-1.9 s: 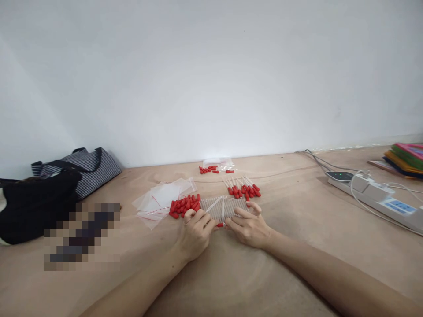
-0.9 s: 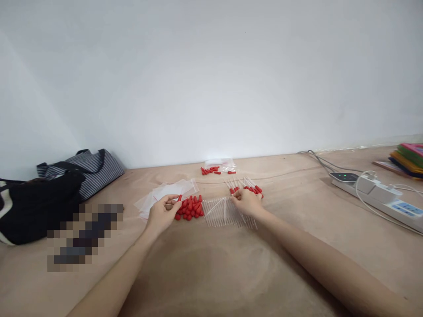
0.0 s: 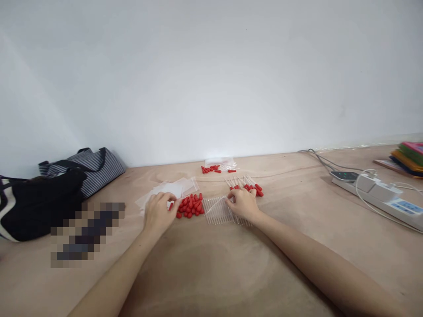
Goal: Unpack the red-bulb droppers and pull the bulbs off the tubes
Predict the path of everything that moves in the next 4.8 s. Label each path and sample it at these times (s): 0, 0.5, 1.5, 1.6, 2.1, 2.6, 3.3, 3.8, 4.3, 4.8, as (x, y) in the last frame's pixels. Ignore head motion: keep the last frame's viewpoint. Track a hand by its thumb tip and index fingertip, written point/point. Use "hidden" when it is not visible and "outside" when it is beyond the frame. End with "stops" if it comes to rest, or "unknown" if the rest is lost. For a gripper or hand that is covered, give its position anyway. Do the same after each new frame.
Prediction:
red rubber bulb: hidden hidden (233, 193) (223, 202) (214, 216) (220, 221) (176, 195) (174, 198) (174, 202) hidden
clear dropper tube: hidden hidden (226, 180) (225, 185) (225, 213) (230, 221) (245, 200) (239, 205) (239, 211) hidden
left hand: (180, 200)/(176, 204) (214, 203)/(209, 210) (218, 207)/(220, 203) (222, 207)/(221, 197) (213, 217)/(217, 215) (219, 219)/(223, 218) (179, 198)/(180, 195) (180, 201)/(175, 198) (179, 202)/(177, 200) (197, 210)/(198, 210)
right hand: (228, 199)/(229, 200) (256, 181)/(255, 184) (231, 187)/(232, 193) (223, 193)/(223, 200) (232, 217)/(229, 207) (234, 218)/(228, 220) (243, 196)/(243, 203) (238, 198)/(239, 202) (252, 187)/(252, 190) (249, 188)/(256, 194)

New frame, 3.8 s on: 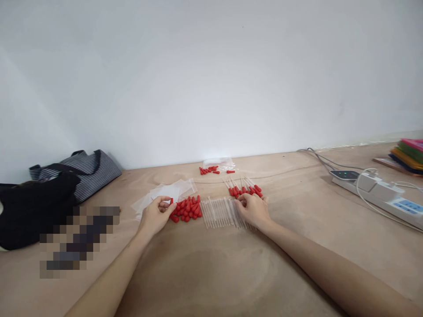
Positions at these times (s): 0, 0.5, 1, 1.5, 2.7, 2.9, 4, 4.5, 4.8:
left hand: (177, 204)/(172, 201) (177, 205)/(174, 203) (195, 214)/(196, 214) (200, 218)/(202, 219) (272, 258)/(273, 236) (268, 245)/(263, 221) (210, 220)/(211, 220) (211, 221)/(219, 221) (206, 223)/(218, 224)
right hand: (238, 200)/(238, 203) (251, 188)/(251, 191) (248, 189)/(255, 195) (249, 198)/(255, 202) (251, 193)/(252, 196) (252, 196)/(252, 198) (229, 216)/(222, 215) (231, 220)/(224, 223) (226, 221)/(228, 224)

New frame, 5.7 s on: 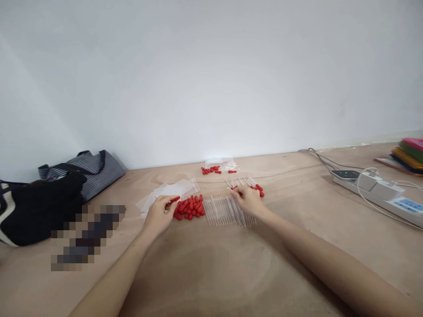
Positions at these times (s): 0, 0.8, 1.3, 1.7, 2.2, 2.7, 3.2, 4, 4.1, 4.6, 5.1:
red rubber bulb: (176, 199) (169, 209) hidden hidden hidden hidden hidden hidden hidden hidden hidden
clear dropper tube: (233, 195) (227, 204) (228, 209) hidden hidden hidden hidden hidden hidden hidden hidden
red rubber bulb: hidden hidden hidden (244, 192) (214, 206) (219, 220) (218, 222) (185, 199) (181, 197) (161, 208) (165, 212)
clear dropper tube: hidden hidden hidden (237, 183) (223, 195) (230, 220) (230, 222) (241, 203) (242, 200) (243, 206) (244, 209)
left hand: (176, 202)/(179, 198) (159, 207)/(170, 197) (209, 223)/(217, 227) (211, 212)/(217, 210) (219, 206)/(218, 208) (220, 220)/(222, 216) (209, 218)/(218, 220) (185, 200)/(188, 199) (181, 197)/(183, 195) (165, 209)/(162, 205) unknown
right hand: (233, 192)/(234, 200) (229, 195)/(228, 195) (248, 187)/(255, 190) (244, 186)/(245, 191) (231, 209)/(231, 211) (231, 219)/(221, 218) (233, 220)/(226, 223) (245, 201)/(241, 209) (245, 193)/(241, 199) (244, 199)/(244, 198) (242, 199)/(243, 201)

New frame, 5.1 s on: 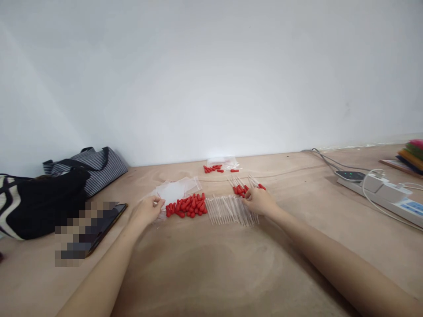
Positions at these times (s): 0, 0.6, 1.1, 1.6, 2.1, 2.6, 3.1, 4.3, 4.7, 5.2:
red rubber bulb: hidden (243, 185) (217, 203) (221, 222) (221, 223) (180, 196) (162, 203) (164, 213) hidden hidden
clear dropper tube: hidden hidden (223, 192) (232, 222) (232, 222) (241, 198) (228, 203) hidden hidden hidden
red rubber bulb: hidden hidden hidden hidden hidden hidden hidden (260, 190) (237, 200) (217, 212)
clear dropper tube: hidden hidden hidden hidden hidden hidden hidden hidden (237, 182) (231, 208)
right hand: (244, 198)/(245, 200) (238, 186)/(242, 192) (229, 208)/(230, 209) (235, 219)/(223, 219) (234, 221)/(230, 224) (244, 194)/(241, 201) (227, 196)/(228, 200) (257, 192)/(261, 191) (235, 193)/(235, 198) (234, 206)/(236, 195)

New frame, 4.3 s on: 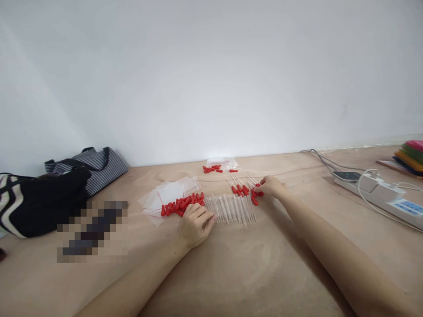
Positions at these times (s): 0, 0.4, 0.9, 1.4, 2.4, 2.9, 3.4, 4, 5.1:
red rubber bulb: (258, 189) (235, 200) (216, 211) (223, 216) (192, 193) (170, 194) (172, 197) hidden hidden
clear dropper tube: hidden (235, 182) (229, 207) (234, 216) (242, 195) (221, 196) (223, 203) (225, 208) hidden
red rubber bulb: hidden hidden hidden hidden hidden hidden hidden (266, 179) (217, 201)
clear dropper tube: hidden hidden hidden hidden hidden hidden hidden (256, 178) (215, 184)
left hand: (215, 216)/(213, 219) (222, 207)/(222, 202) (217, 213)/(217, 211) (218, 213)/(224, 214) (188, 196)/(192, 194) (171, 196)/(168, 191) (175, 199)/(170, 198) (214, 216)/(214, 217) (221, 207)/(218, 201)
right hand: (255, 191)/(259, 191) (234, 193)/(233, 197) (232, 205)/(234, 194) (235, 215)/(226, 217) (242, 196)/(239, 203) (221, 193)/(221, 199) (224, 193)/(225, 193) (261, 183)/(262, 185) (217, 198)/(217, 205)

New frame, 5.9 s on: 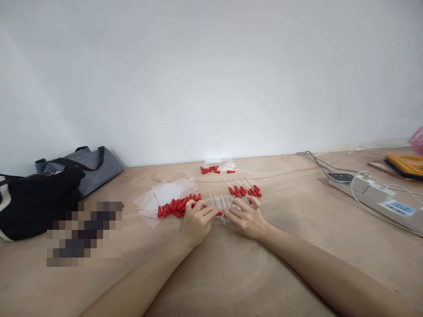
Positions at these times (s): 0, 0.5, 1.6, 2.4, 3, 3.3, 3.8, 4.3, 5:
red rubber bulb: (219, 214) (219, 216) (177, 196) hidden hidden hidden hidden hidden hidden
clear dropper tube: (230, 213) (230, 217) (229, 199) hidden hidden hidden hidden hidden hidden
red rubber bulb: hidden hidden hidden (258, 187) (250, 191) (228, 208) (211, 207) (219, 213) (218, 213)
clear dropper tube: hidden hidden hidden hidden (245, 177) (223, 190) (224, 202) (230, 212) (230, 214)
left hand: (218, 214)/(221, 211) (212, 212)/(219, 214) (184, 195)/(179, 195) (215, 217)/(215, 220) (215, 216)/(216, 218) (221, 216)/(219, 206) (213, 208)/(214, 207) (215, 211)/(219, 212) (208, 209)/(215, 211)
right hand: (232, 213)/(222, 214) (227, 216)/(228, 221) (230, 196)/(230, 198) (255, 185)/(257, 188) (245, 183)/(244, 185) (226, 200)/(228, 191) (231, 206)/(233, 193) (231, 211)/(222, 214) (227, 212)/(232, 219)

